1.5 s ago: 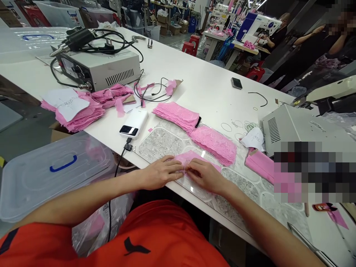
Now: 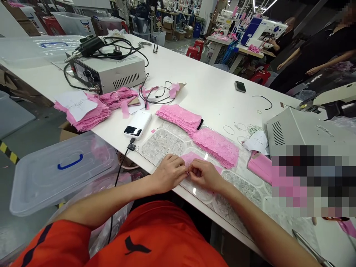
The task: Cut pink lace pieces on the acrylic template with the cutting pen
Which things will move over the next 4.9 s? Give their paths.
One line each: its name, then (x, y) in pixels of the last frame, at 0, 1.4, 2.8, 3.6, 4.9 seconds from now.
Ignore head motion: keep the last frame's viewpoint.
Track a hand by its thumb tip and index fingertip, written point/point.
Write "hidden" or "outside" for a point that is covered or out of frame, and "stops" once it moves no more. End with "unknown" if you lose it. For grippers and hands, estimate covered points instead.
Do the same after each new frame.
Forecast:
pink lace piece: (193, 160) (194, 165) (196, 164) (197, 166) (200, 169)
left hand: (187, 172)/(184, 173) (214, 192)/(210, 192) (212, 185)/(212, 189) (212, 185)/(216, 188) (207, 191)/(210, 193)
right hand: (192, 173)/(193, 176) (219, 192)/(216, 192) (213, 189)/(215, 193) (215, 186)/(215, 192) (223, 197)/(229, 206)

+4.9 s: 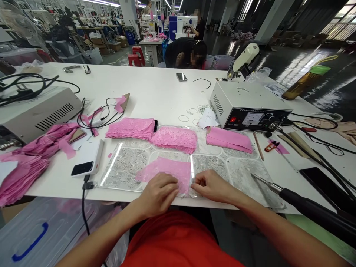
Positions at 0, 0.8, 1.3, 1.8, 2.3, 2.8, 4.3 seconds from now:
pink lace piece: hidden hidden (167, 138) (167, 138) (168, 138) (167, 138) (216, 168)
left hand: (175, 190)/(179, 190) (155, 156)/(157, 151) (156, 141)/(158, 145) (156, 145)/(157, 148) (158, 145)/(157, 147) (157, 141)/(157, 145) (198, 162)/(202, 164)
right hand: (193, 185)/(200, 191) (174, 148)/(172, 145) (175, 143)/(175, 147) (175, 143)/(175, 147) (175, 143)/(175, 147) (173, 142)/(173, 144) (246, 165)/(244, 166)

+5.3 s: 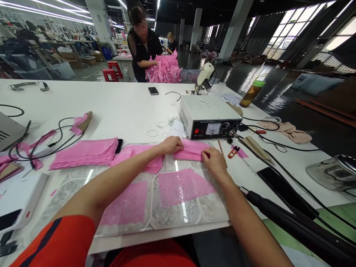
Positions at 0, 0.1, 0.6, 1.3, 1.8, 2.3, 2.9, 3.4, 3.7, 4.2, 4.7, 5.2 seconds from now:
plain pink fabric piece: (192, 148) (192, 149) (188, 148) (189, 147) (188, 148) (192, 145) (182, 183) (186, 185) (170, 177) (172, 179) (192, 188) (194, 185)
plain pink fabric piece: hidden hidden hidden hidden hidden hidden (181, 185) (187, 187) (173, 179) (178, 180) (180, 192) (130, 186)
right hand: (204, 153)/(201, 155) (204, 153)/(201, 155) (190, 151)/(194, 150) (197, 148)/(194, 149) (197, 149)/(194, 149) (205, 146)/(201, 145) (207, 190)/(199, 188) (214, 188)/(206, 184) (213, 186)/(207, 183) (214, 187)/(207, 179) (222, 197)/(210, 185) (157, 199)/(157, 201)

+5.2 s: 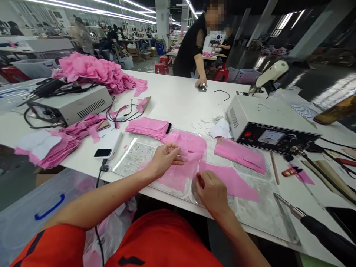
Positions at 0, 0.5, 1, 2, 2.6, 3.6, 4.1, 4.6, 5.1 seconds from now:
plain pink fabric piece: (231, 182) (231, 182) (231, 182) (217, 177) (222, 176) (226, 177) stops
plain pink fabric piece: (184, 156) (175, 171) (174, 172) (157, 167) stops
black cutting pen with metal tip: (331, 243) (331, 243) (331, 243) (331, 243) (331, 243) (331, 243) (331, 243) outside outside
left hand: (184, 147)/(178, 150) (154, 159)/(150, 161) (148, 161)/(148, 164) (170, 173)/(181, 170) (206, 184)/(218, 177) (238, 194)/(250, 187) stops
right hand: (197, 176)/(197, 179) (189, 184)/(188, 183) (187, 185)/(185, 188) (234, 188)/(229, 183) (268, 205)/(258, 190) (266, 207)/(265, 195) (267, 208)/(265, 197) outside outside

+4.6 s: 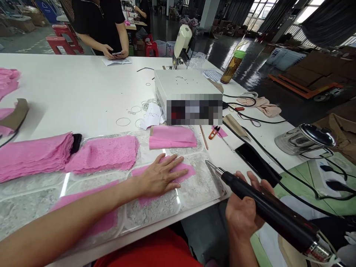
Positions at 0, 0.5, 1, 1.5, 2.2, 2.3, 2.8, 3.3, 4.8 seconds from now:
black cutting pen with metal tip: (273, 211) (278, 206) (276, 204) (262, 196) (213, 209) (211, 209) (205, 211) (201, 214) (169, 229)
left hand: (180, 186)/(188, 171) (181, 188)/(189, 172) (181, 188)/(189, 172) (164, 179)/(176, 172) (122, 210)/(147, 203) (122, 210)/(147, 205) (125, 210)/(147, 209) (126, 210)/(147, 208) (101, 258)/(117, 223)
right hand: (251, 192)/(266, 181) (259, 191)/(253, 182) (251, 187)/(251, 182) (257, 189)/(253, 180) (202, 209)/(193, 198) (198, 211)/(190, 199) (189, 219)/(180, 203) (180, 222)/(174, 207) (146, 241)/(141, 222)

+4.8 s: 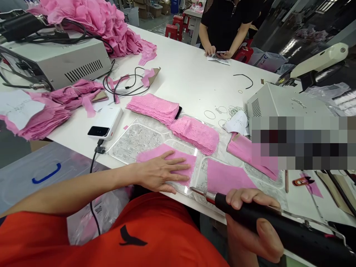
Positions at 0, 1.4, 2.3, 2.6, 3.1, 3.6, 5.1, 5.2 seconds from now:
black cutting pen with metal tip: (281, 228) (277, 222) (273, 221) (271, 218) (231, 199) (193, 181) (260, 211) (264, 217)
left hand: (175, 193)/(189, 181) (176, 197)/(190, 180) (176, 198)/(189, 179) (174, 193)/(188, 174) (138, 157)/(149, 156) (127, 162)/(137, 169) (129, 164)/(145, 161) (129, 164)/(145, 161)
right hand: (261, 219)/(257, 202) (257, 215)/(253, 198) (251, 210)/(250, 200) (255, 210)/(253, 199) (233, 195)/(233, 184) (180, 172)/(180, 160) (241, 198)/(238, 181) (243, 204)/(240, 185)

